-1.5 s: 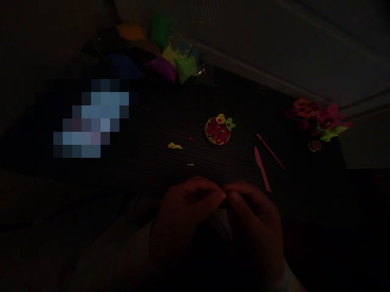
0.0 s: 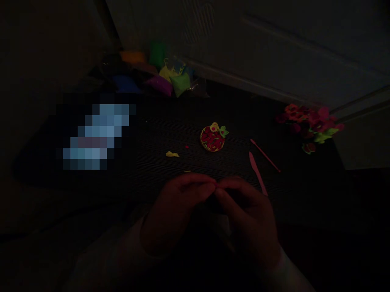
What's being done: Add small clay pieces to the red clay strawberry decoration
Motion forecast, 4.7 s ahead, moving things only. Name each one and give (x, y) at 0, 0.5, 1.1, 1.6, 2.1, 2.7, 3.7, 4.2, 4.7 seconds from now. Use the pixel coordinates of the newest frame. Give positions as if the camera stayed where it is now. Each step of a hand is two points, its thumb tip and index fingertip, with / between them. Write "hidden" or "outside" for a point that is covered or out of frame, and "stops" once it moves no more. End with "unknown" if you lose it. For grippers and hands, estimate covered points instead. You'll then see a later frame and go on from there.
small dark clay lump: (216, 187) (217, 190) (227, 170) (222, 147) (221, 148) (218, 151) (215, 151) hidden hidden
left hand: (215, 185)/(215, 182) (216, 186)/(218, 184) (206, 159)/(208, 159) (207, 150)/(208, 151) (206, 148)/(206, 148) (211, 152)/(213, 152) (211, 151)/(211, 151) (206, 148)/(206, 148) (206, 149)/(205, 148)
right hand: (214, 191)/(213, 194) (217, 194)/(212, 197) (228, 176)/(225, 171) (224, 150)/(218, 147) (225, 150)/(219, 149) (222, 154)/(219, 149) (221, 156)/(216, 152) (220, 152)/(215, 150) (219, 152)/(215, 151)

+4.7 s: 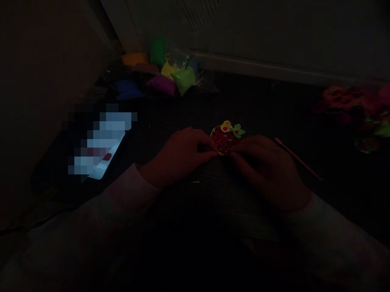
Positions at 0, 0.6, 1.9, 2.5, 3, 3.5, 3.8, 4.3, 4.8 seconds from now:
left hand: (216, 154)/(216, 152) (224, 158)/(224, 158) (215, 154)/(216, 153) stops
right hand: (233, 157)/(228, 156) (229, 167)/(226, 160) (239, 153)/(234, 149) (234, 155)/(229, 153) (228, 160)/(224, 152) (221, 157)/(224, 153) stops

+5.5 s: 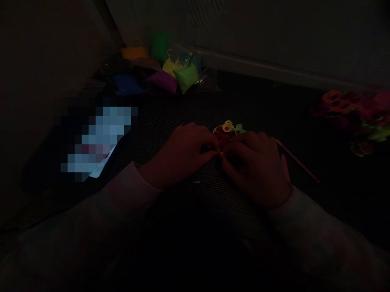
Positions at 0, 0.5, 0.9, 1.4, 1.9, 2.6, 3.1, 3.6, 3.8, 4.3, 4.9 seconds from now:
red clay strawberry decoration: (227, 135) (227, 135) (227, 135) (228, 142) (227, 145) (228, 147) (226, 146) (223, 141) stops
small dark clay lump: hidden hidden (254, 145) hidden hidden hidden (249, 141) (243, 140) stops
left hand: (214, 153)/(218, 150) (215, 152)/(218, 152) (202, 142)/(215, 119) (207, 143)/(214, 119) (209, 156)/(215, 137) (209, 156)/(216, 130) (204, 154)/(209, 148) (198, 158)/(208, 133) (200, 158)/(213, 135) stops
right hand: (222, 157)/(224, 154) (223, 157)/(225, 153) (258, 151)/(258, 139) (252, 143)/(254, 131) (256, 135)/(255, 120) (257, 134)/(256, 120) (255, 139)/(251, 136) (249, 141)/(244, 141) stops

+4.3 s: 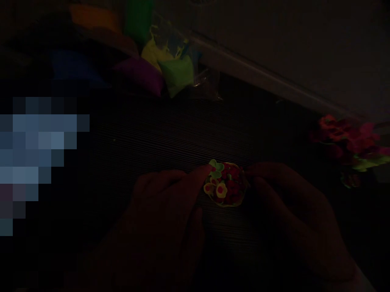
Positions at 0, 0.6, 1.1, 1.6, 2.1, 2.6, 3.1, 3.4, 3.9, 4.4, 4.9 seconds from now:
left hand: (193, 206)/(212, 172) (194, 208)/(213, 172) (194, 212)/(215, 175) (192, 213)/(215, 178) (196, 215)/(218, 176) (198, 212)/(217, 176) (197, 214)/(216, 178) (198, 215)/(219, 175) (201, 214)/(222, 175) (199, 214)/(222, 176) (195, 211)/(212, 172)
right hand: (255, 183)/(247, 178) (256, 181)/(248, 179) (257, 181)/(251, 184) (251, 179)/(249, 181) (257, 176)/(252, 178) (254, 180)/(251, 182) (244, 176)/(244, 180) (241, 176)/(243, 177) (241, 171)/(241, 174) (241, 170)/(238, 170) (264, 179)/(259, 170)

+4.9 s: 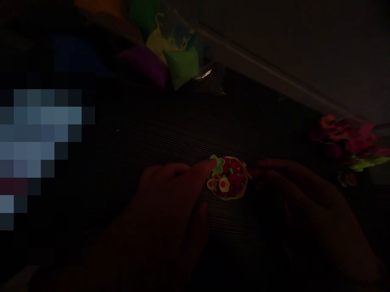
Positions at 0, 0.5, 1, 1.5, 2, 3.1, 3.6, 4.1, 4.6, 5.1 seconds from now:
red clay strawberry decoration: (228, 178) (228, 177) (229, 181) (231, 185) stops
small dark clay lump: hidden hidden hidden hidden outside (214, 264) hidden hidden hidden hidden
left hand: (197, 202)/(215, 165) (200, 195)/(219, 162) (201, 182)/(217, 148) (207, 179)/(221, 144) (194, 257)/(199, 245) (216, 283)/(213, 239) (223, 284)/(222, 242) (223, 291)/(221, 244) (217, 274)/(213, 233) (211, 270)/(208, 242)
right hand: (265, 173)/(260, 166) (261, 175)/(254, 168) (262, 181)/(250, 174) (278, 211)/(270, 211) outside (219, 278)/(206, 248) (213, 261)/(211, 221) (214, 271)/(211, 226) (207, 279)/(203, 233) (211, 282)/(202, 243)

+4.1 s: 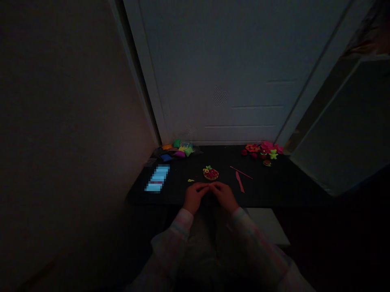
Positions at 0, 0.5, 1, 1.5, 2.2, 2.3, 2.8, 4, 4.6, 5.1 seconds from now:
left hand: (208, 185)/(208, 181) (207, 184)/(206, 181) (206, 186)/(207, 185) (207, 185)/(207, 186) (208, 186)/(209, 187) (208, 185)/(209, 187) (209, 185)/(209, 188) (206, 186)/(207, 188) (208, 188)/(209, 187) (203, 188)/(203, 188)
right hand: (207, 185)/(206, 181) (206, 186)/(204, 183) (207, 187)/(205, 186) (208, 187)/(204, 184) (209, 188)/(205, 186) (210, 188)/(205, 187) (212, 186)/(210, 188) (214, 184)/(212, 189) (212, 188)/(213, 190) (211, 184)/(212, 185)

